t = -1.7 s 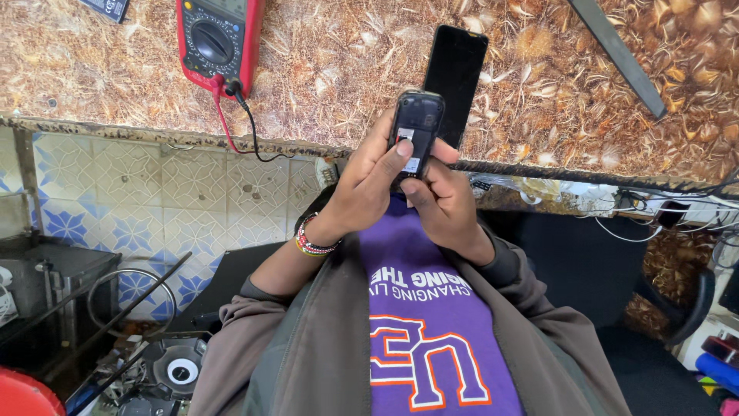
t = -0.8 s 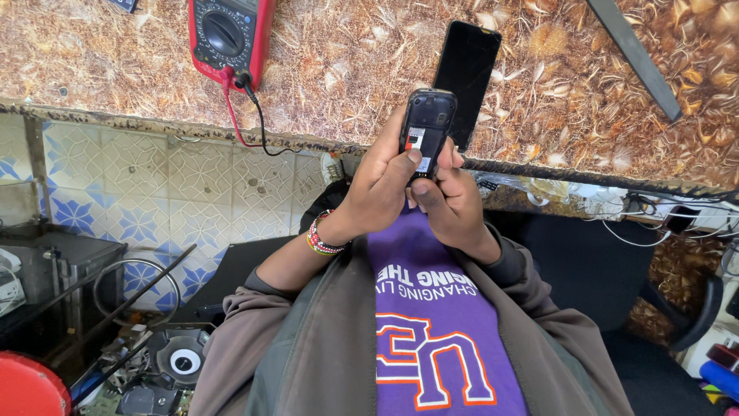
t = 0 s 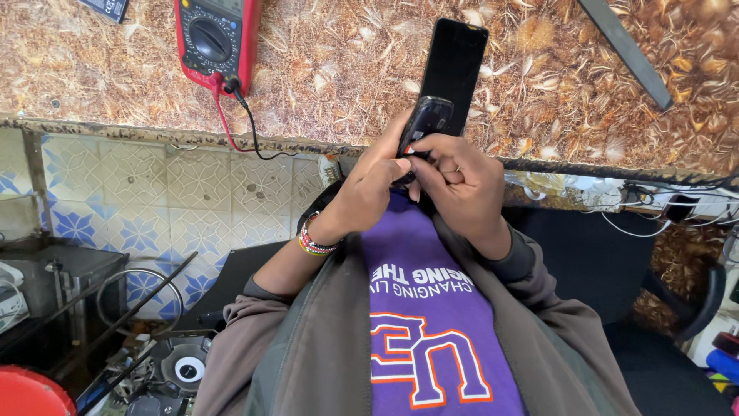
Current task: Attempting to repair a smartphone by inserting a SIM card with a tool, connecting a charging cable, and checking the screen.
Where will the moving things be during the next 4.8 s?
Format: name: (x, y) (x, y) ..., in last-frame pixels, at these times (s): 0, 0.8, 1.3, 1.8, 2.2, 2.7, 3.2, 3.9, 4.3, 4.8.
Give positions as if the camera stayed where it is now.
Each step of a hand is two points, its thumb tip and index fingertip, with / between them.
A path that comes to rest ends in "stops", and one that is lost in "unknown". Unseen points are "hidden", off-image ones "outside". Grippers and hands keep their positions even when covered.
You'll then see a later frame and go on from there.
small black feature phone: (423, 133) (428, 137) (430, 136) (426, 142) (433, 156) (440, 141) (409, 140) (412, 146) (414, 151) (422, 150)
red and white SIM card: (412, 146) (415, 156) (416, 152) (418, 149) (424, 155) (430, 142) (416, 146) (419, 153) (417, 161) (424, 161)
left hand: (406, 163)/(434, 104) (419, 177)/(439, 112) (417, 170)/(438, 118) (411, 161)/(441, 120) (426, 159)/(458, 136) (421, 155)/(430, 119) (412, 147)/(421, 91) (409, 179)/(423, 96) (409, 182)/(426, 97) (409, 182)/(432, 109)
right hand: (415, 161)/(420, 146) (417, 161)/(421, 151) (417, 164)/(418, 153) (418, 171)/(417, 158) (454, 145)/(455, 119) (481, 139)/(478, 126) (406, 192)/(411, 191) (421, 160)/(428, 146) (424, 159)/(430, 157) (432, 163)/(439, 158)

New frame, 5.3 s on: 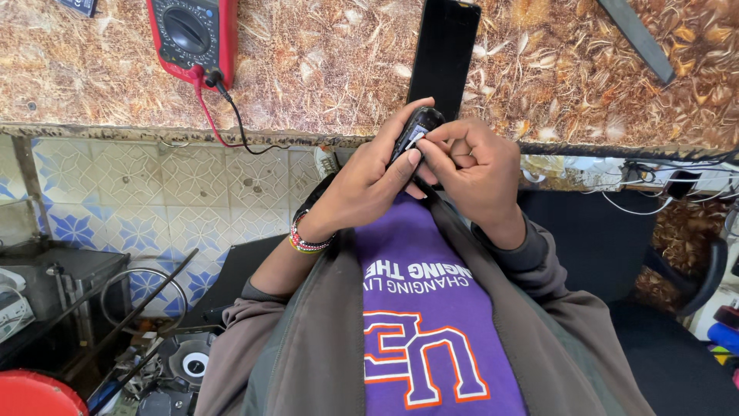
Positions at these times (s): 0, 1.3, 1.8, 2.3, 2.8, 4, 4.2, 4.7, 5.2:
small black feature phone: (413, 138) (422, 139) (421, 138) (407, 127) (408, 130) (380, 119) (378, 120) (362, 112) (363, 113)
red and white SIM card: (416, 141) hidden hidden hidden (424, 116) (424, 129) (420, 132) (406, 122) (407, 122)
left hand: (417, 151)/(432, 96) (411, 144)/(432, 113) (411, 143)/(433, 111) (402, 130)/(411, 93) (416, 129)/(422, 100) (414, 124)/(410, 89) (415, 126)/(408, 94) (397, 116)/(385, 86) (400, 117)/(387, 86)
right hand: (427, 143)/(435, 137) (433, 142)/(429, 141) (427, 140)/(425, 145) (411, 139)/(423, 117) (437, 120)/(436, 108) (433, 135)/(437, 124) (430, 140)/(429, 135) (456, 154)/(447, 119) (456, 147)/(451, 129)

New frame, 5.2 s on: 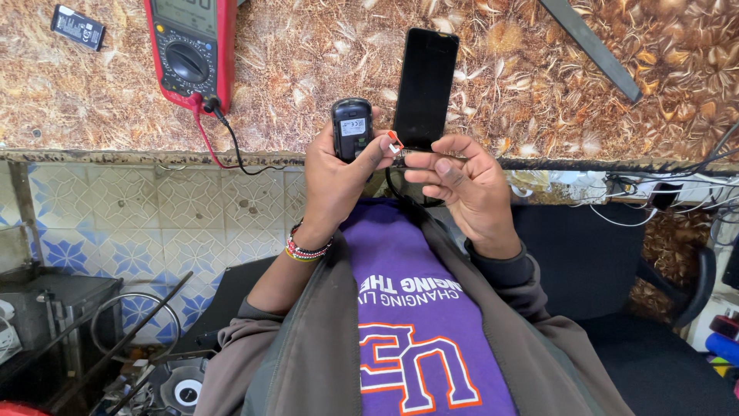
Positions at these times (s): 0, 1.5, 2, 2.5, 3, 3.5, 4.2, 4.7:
small black feature phone: (353, 134) (362, 137) (373, 141) (382, 147) (382, 146) (383, 148) stops
red and white SIM card: (395, 142) (400, 140) (411, 145) (417, 152) (417, 154) (417, 158) stops
left hand: (388, 137)/(375, 110) (390, 137)/(379, 112) (401, 141)/(393, 117) (412, 150)/(404, 123) (411, 152)/(404, 125) (416, 159)/(407, 128) (414, 160)/(406, 136) (412, 161)/(403, 134)
right hand: (442, 164)/(436, 147) (436, 157)/(442, 138) (429, 155)/(438, 135) (422, 152)/(427, 139) (423, 155)/(428, 147) (421, 160)/(426, 154) (416, 162)/(421, 166) (420, 163)/(423, 161)

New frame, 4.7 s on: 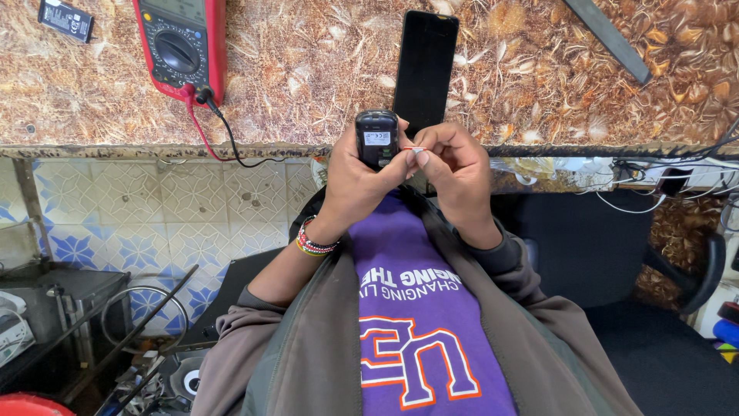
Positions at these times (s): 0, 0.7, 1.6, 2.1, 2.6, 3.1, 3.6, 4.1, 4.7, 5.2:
small black feature phone: (376, 143) (372, 137) (371, 136) (365, 137) (366, 140) (373, 147) (385, 155) stops
red and white SIM card: (415, 150) (411, 148) (410, 151) (409, 147) (408, 146) (407, 152) (386, 162) (383, 159) (386, 167) (389, 169)
left hand: (409, 150)/(399, 123) (408, 149)/(400, 124) (403, 149)/(399, 127) (404, 149)/(393, 121) (403, 147)/(390, 124) (388, 134)/(397, 122) (369, 128)/(398, 123) (366, 126)/(388, 116) (394, 145)/(403, 115) (396, 149)/(407, 110)
right hand: (417, 152)/(420, 150) (413, 152)/(412, 155) (408, 155)/(407, 153) (412, 153)/(411, 147) (411, 155)/(413, 135) (415, 148)/(415, 135) (394, 152)/(395, 145) (396, 163)/(388, 145) (429, 152)/(428, 123) (422, 151)/(416, 131)

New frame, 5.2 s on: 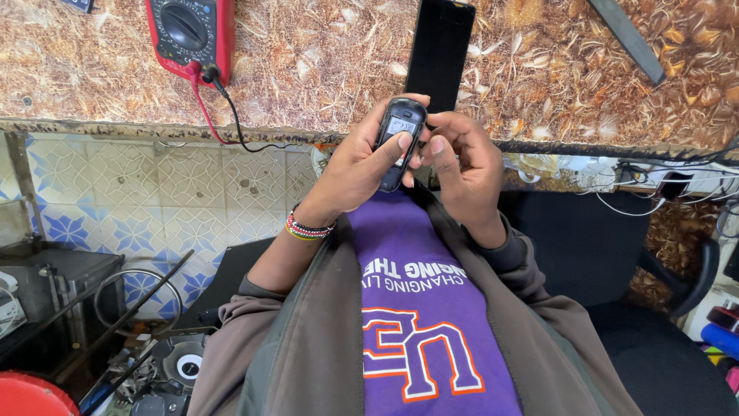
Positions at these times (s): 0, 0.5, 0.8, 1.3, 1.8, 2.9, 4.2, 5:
small black feature phone: (398, 143) (396, 128) (416, 136) (434, 138) (436, 138) (413, 130) outside outside
red and white SIM card: (401, 156) (390, 135) (406, 142) (426, 140) (428, 140) (408, 137) hidden hidden
left hand: (409, 136)/(422, 96) (349, 103)/(389, 81) (400, 120)/(434, 92) (417, 131)/(438, 95) (418, 135)/(437, 102) (381, 127)/(384, 113) outside outside
right hand: (435, 139)/(429, 118) (425, 153)/(422, 140) (414, 159)/(399, 148) (428, 149)/(421, 125) (433, 149)/(423, 133) (435, 138)/(437, 119) (497, 89)/(486, 86) (490, 90)/(484, 85)

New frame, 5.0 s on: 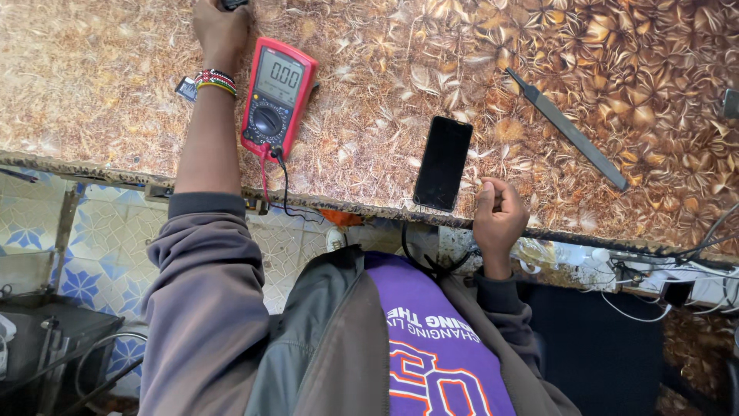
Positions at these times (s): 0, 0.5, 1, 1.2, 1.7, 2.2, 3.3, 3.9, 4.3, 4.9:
large black smartphone: (443, 163) (443, 163) (443, 163) (445, 162) (453, 176) (475, 202) (550, 276) (581, 287) stops
right hand: (488, 184)/(484, 181) (488, 189)/(482, 185) (478, 197)/(478, 190) (435, 192)/(477, 176) (434, 201)/(471, 188) (452, 230)/(480, 205) (517, 288)/(516, 283) (516, 369)/(506, 363) (516, 369)/(509, 360) (597, 381)/(592, 377)

